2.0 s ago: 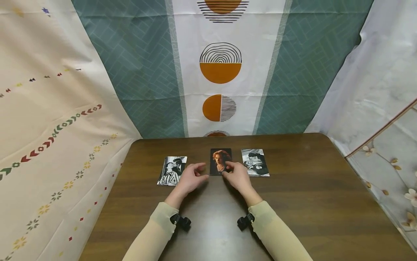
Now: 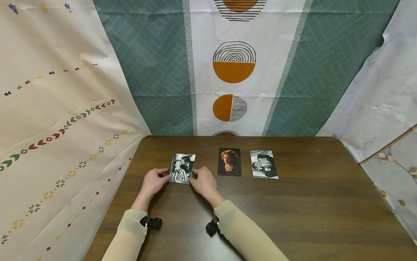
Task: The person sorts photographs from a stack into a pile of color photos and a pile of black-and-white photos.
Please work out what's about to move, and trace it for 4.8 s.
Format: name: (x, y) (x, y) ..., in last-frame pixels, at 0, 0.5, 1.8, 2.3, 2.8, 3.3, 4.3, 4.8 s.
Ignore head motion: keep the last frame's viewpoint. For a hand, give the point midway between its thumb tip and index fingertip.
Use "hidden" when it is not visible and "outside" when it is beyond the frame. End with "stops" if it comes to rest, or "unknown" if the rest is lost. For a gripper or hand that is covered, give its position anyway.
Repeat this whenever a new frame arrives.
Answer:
black-and-white photo of a couple with striped clothing: (182, 168) (182, 168) (181, 168) (182, 165) (195, 162) (213, 161) (246, 160) (259, 162)
left hand: (167, 173) (168, 174) (165, 172) (167, 169) (180, 169) (199, 170) (234, 170) (247, 171)
right hand: (189, 175) (188, 175) (188, 174) (189, 174) (202, 170) (221, 168) (256, 167) (269, 167)

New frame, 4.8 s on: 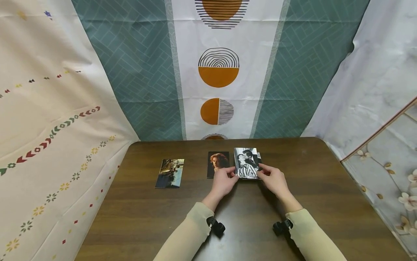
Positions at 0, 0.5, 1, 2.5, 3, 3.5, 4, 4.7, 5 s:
left hand: (235, 173) (241, 172) (242, 176) (242, 176) (241, 175) (242, 175) (235, 176) (198, 175) (186, 175)
right hand: (256, 168) (261, 167) (260, 169) (260, 174) (260, 175) (261, 172) (252, 165) (219, 170) (208, 172)

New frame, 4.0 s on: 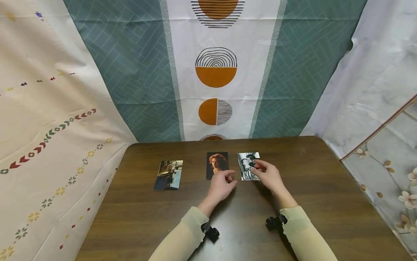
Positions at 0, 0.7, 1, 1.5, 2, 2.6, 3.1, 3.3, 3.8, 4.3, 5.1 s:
left hand: (234, 177) (197, 177) (185, 177) (167, 178) (156, 178) stops
right hand: (251, 165) (218, 171) (206, 174) (190, 180) (180, 181) (177, 179) (176, 179) (175, 179) stops

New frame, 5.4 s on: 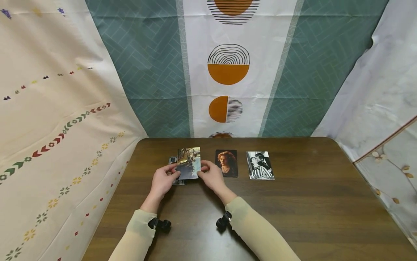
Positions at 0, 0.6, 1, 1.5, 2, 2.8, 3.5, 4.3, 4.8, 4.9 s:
color photo of a golden and blue scene: (189, 163) (225, 159) (228, 160) stops
left hand: (176, 169) (213, 164) (217, 165) (217, 167) (216, 167) (216, 167) (213, 168) (171, 169) (164, 172) (164, 172)
right hand: (197, 168) (232, 163) (235, 165) (234, 167) (233, 167) (234, 167) (229, 164) (197, 174) (189, 176) (188, 176)

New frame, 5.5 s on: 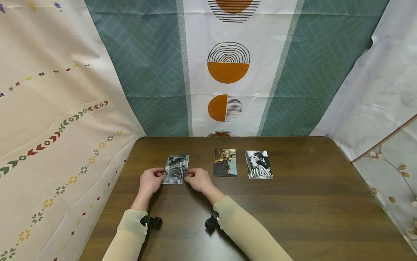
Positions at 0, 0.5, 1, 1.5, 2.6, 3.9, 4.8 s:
gray black-and-white scene photo: (176, 169) (176, 169) (175, 168) (176, 168) (209, 162) (252, 162) (258, 164)
left hand: (162, 174) (162, 174) (162, 174) (164, 174) (197, 168) (241, 168) (248, 169)
right hand: (184, 175) (183, 175) (182, 175) (183, 175) (217, 168) (262, 168) (268, 170)

